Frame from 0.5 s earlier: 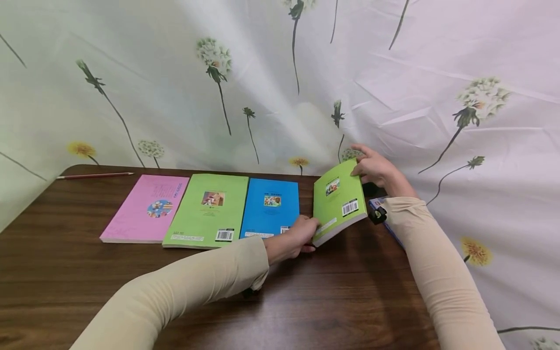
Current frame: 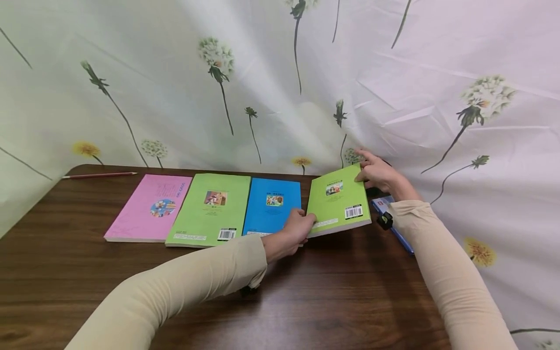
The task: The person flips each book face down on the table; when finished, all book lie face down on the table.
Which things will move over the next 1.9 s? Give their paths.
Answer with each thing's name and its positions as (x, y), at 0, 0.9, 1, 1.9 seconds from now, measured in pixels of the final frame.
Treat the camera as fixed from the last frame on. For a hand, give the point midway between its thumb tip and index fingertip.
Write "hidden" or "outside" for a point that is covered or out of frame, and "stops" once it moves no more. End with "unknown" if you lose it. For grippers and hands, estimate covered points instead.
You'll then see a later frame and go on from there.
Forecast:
small lime-green book: (339, 200) (336, 212) (335, 212) (334, 216)
left hand: (298, 215) (300, 218) (300, 219) (308, 226)
right hand: (345, 164) (338, 180) (337, 181) (335, 188)

